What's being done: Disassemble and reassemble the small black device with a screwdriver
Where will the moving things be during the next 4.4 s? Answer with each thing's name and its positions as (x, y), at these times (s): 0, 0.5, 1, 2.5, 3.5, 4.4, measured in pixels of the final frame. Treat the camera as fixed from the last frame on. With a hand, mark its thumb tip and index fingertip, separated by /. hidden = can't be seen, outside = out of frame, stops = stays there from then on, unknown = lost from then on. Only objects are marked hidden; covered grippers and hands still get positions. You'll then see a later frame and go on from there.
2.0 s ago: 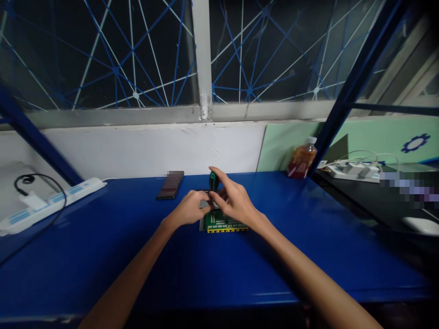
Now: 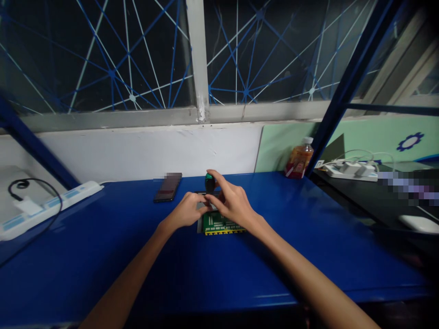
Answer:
green and black screwdriver: (209, 188) (209, 188) (210, 188) (211, 189) (252, 191) (254, 203)
left hand: (208, 206)/(213, 210) (209, 206)/(214, 211) (209, 207)/(215, 212) (210, 207)/(213, 212) (214, 215)/(217, 210) (211, 210)/(215, 211)
right hand: (212, 197)/(208, 171) (212, 198)/(209, 170) (213, 199)/(209, 171) (214, 201)/(210, 171) (246, 187)/(245, 174) (247, 200)/(248, 187)

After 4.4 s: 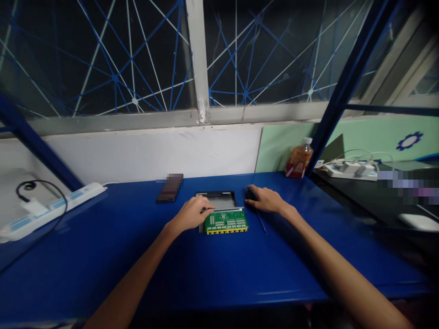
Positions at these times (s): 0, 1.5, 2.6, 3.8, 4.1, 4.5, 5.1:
black device base with green circuit board and yellow ports: (225, 221) (219, 206) (217, 192) (215, 195) (215, 196) (214, 200) (215, 203)
left hand: (212, 210)/(216, 211) (206, 202)/(210, 203) (202, 190)/(200, 195) (202, 193)/(197, 201) (199, 200)/(195, 205) (197, 212)/(190, 212) (199, 217)/(188, 217)
right hand: (248, 200)/(249, 187) (240, 218)/(233, 196) (232, 191)/(242, 203) (227, 207)/(233, 190) (228, 208)/(232, 190) (227, 211)/(230, 192) (227, 214)/(230, 195)

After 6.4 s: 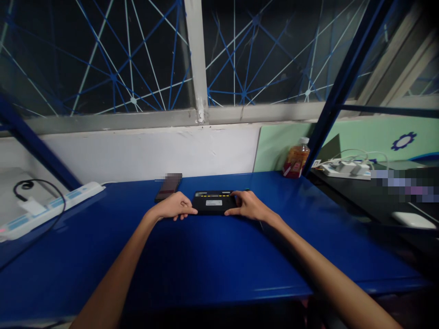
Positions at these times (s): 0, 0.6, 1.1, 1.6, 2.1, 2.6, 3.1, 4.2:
left hand: (198, 213)/(188, 218) (196, 220)/(185, 223) (194, 210)/(191, 199) (201, 221)/(203, 202) (200, 225)/(203, 205) (201, 224)/(203, 204) (201, 224)/(204, 203) (201, 220)/(205, 203)
right hand: (226, 214)/(230, 201) (225, 218)/(228, 202) (224, 218)/(229, 201) (227, 220)/(230, 199) (228, 225)/(230, 203) (227, 225)/(229, 203) (227, 225)/(229, 202) (227, 221)/(228, 201)

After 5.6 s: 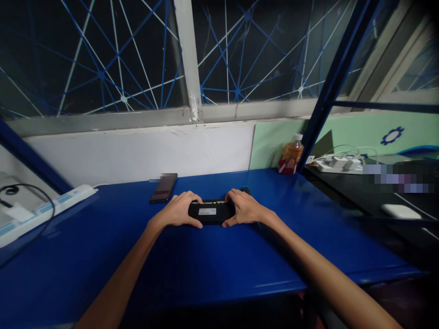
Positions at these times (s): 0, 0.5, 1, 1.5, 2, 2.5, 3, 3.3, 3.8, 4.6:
green and black screwdriver: (248, 195) (248, 195) (248, 195) (248, 195) (248, 195) (248, 195) (248, 195) (250, 198) (256, 178) (247, 181)
left hand: (201, 227)/(201, 205) (201, 228)/(200, 205) (202, 227)/(200, 203) (203, 223)/(201, 202) (203, 222)/(204, 202) (201, 220)/(203, 198) (197, 223)/(203, 195) (217, 223)/(217, 197) (219, 227)/(219, 203) (220, 209)/(221, 201)
right hand: (225, 227)/(227, 204) (224, 227)/(227, 204) (224, 226)/(227, 201) (224, 222)/(225, 199) (223, 220)/(222, 199) (222, 220)/(222, 199) (236, 187)/(243, 182) (241, 191)/(246, 186) (249, 170)/(250, 166) (244, 171)/(246, 171)

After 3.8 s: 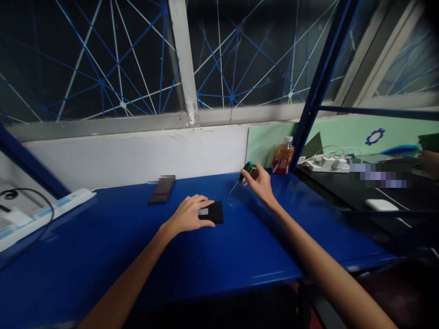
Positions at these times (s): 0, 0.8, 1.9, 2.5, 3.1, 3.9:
green and black screwdriver: (245, 175) (235, 175) (229, 172) (241, 168) stops
black device base with green circuit board and yellow ports: (204, 213) (204, 212) (204, 214) (203, 210) (203, 202) (203, 203)
left hand: (216, 225)/(216, 202) (217, 208)/(218, 200) (215, 205)/(216, 206) (222, 221)/(219, 196) (215, 209)/(215, 188) (216, 211)/(215, 189)
right hand: (243, 170)/(245, 167) (238, 171)/(241, 172) (234, 175)/(237, 172) (247, 166)/(251, 162) stops

